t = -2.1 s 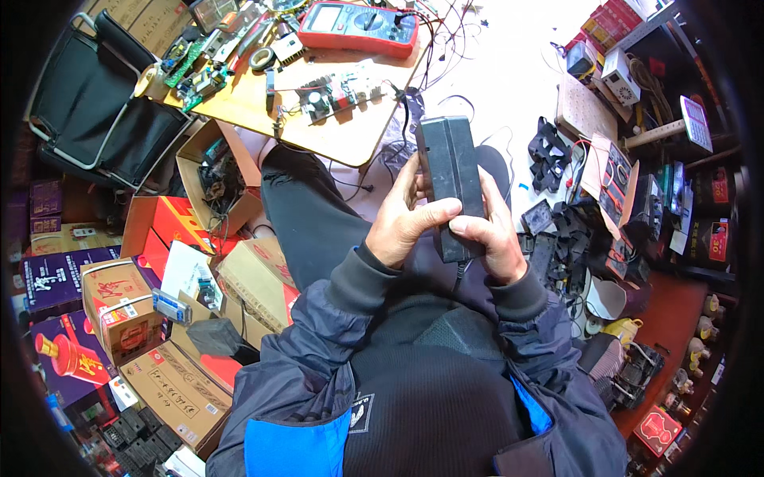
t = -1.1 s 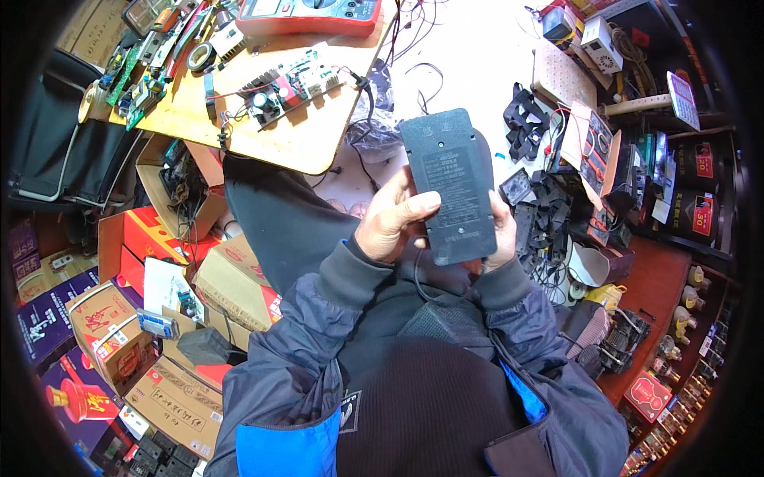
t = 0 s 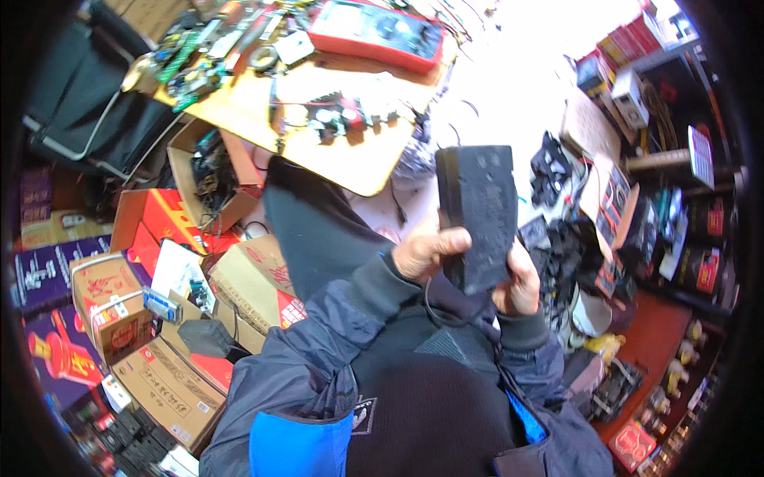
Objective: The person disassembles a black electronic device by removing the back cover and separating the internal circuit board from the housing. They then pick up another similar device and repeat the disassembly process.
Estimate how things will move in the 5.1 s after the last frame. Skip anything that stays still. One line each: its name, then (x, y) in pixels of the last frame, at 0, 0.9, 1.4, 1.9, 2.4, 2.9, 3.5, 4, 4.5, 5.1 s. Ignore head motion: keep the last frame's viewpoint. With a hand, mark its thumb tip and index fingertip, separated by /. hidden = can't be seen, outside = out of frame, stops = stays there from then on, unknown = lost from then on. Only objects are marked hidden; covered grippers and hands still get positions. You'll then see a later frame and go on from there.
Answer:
closed black power adapter: (477, 217) (240, 243) (227, 251) (218, 231) (418, 99) outside outside outside stops
black plastic housing half: hidden outside outside outside outside outside outside outside outside (364, 179)
circuit board with red transformer and cables: (350, 117) (345, 116) (327, 101) stops
small black cooling fan: (273, 98) (273, 98) (259, 101) stops
left hand: (466, 234)/(486, 202) (219, 272)/(259, 200) (207, 278)/(239, 215) (194, 253)/(229, 202) (328, 179)/(343, 122) (228, 175)/(238, 165) (227, 202)/(234, 197) (240, 198)/(248, 192) (272, 186)/(284, 178) (287, 214)/(313, 196)
right hand: (515, 250)/(486, 219) (405, 134)/(414, 109) (386, 118)/(395, 98) (402, 130)/(413, 105) (437, 205)/(432, 139) (499, 14)/outside (383, 6)/outside outside (562, 41)/(558, 44) (440, 204)/(438, 200)

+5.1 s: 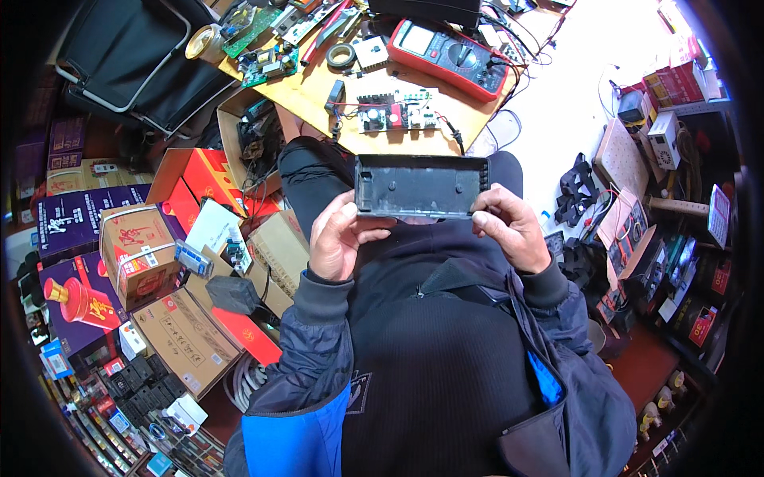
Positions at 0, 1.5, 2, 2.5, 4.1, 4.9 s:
black plastic housing half: (421, 187) (422, 157) (425, 156) (416, 151) (451, 149) (454, 147)
circuit board with red transformer and cables: (398, 112) (384, 100) (380, 111) (381, 95) (448, 157) (452, 156)
left hand: (349, 203)/(370, 189) (364, 178)/(377, 174) (375, 166)/(377, 174) (392, 148)/(346, 108) (419, 187)/(425, 129) (428, 173)/(431, 133)
right hand: (477, 217)/(476, 213) (445, 119)/(447, 119) (448, 112)/(444, 113) (457, 92)/(448, 96) (505, 187)/(505, 178) (507, 177)/(504, 184)

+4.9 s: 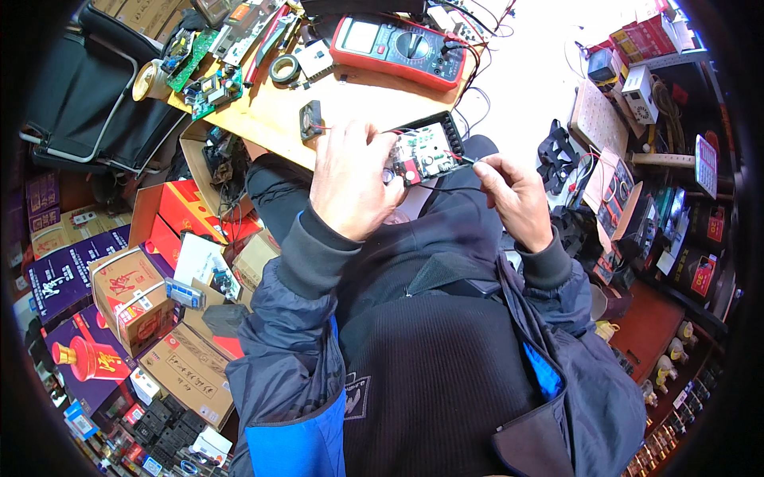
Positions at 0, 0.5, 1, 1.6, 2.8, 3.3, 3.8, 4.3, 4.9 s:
black plastic housing half: (415, 150) (409, 155) (403, 162) (394, 164) stops
circuit board with red transformer and cables: (418, 155) (407, 157) (401, 165) (395, 165) stops
left hand: (394, 178)/(391, 135) (376, 186)/(371, 144) (369, 189)/(365, 150) (360, 194)/(348, 146) (345, 172)/(343, 155) (328, 207)/(322, 188) (314, 175)/(319, 170) (318, 170)/(318, 164) (312, 167)/(315, 162)
right hand: (479, 167)/(478, 174) (476, 159)/(476, 167) (472, 173)/(473, 178) (468, 172)/(470, 177) (469, 167)/(470, 156) (477, 175)/(479, 152) (478, 173)/(476, 158) (478, 170)/(475, 157) (473, 168)/(467, 157)

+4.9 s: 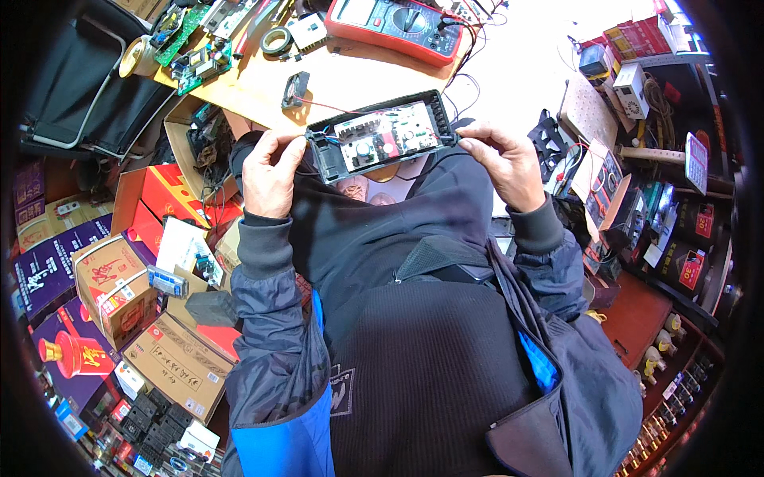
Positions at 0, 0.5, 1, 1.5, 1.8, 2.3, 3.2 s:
left hand: (300, 142)/(303, 137) (299, 144)/(301, 140) (296, 145)/(299, 141) (296, 147)/(299, 144) (295, 142)/(299, 138) (305, 134)/(304, 137) (304, 109)/(305, 68)
right hand: (467, 145)/(460, 134) (464, 137)/(456, 128) (460, 136)/(454, 129) (460, 136)/(456, 130) (459, 137)/(452, 129) (445, 134)/(446, 128) (452, 131)/(445, 112)

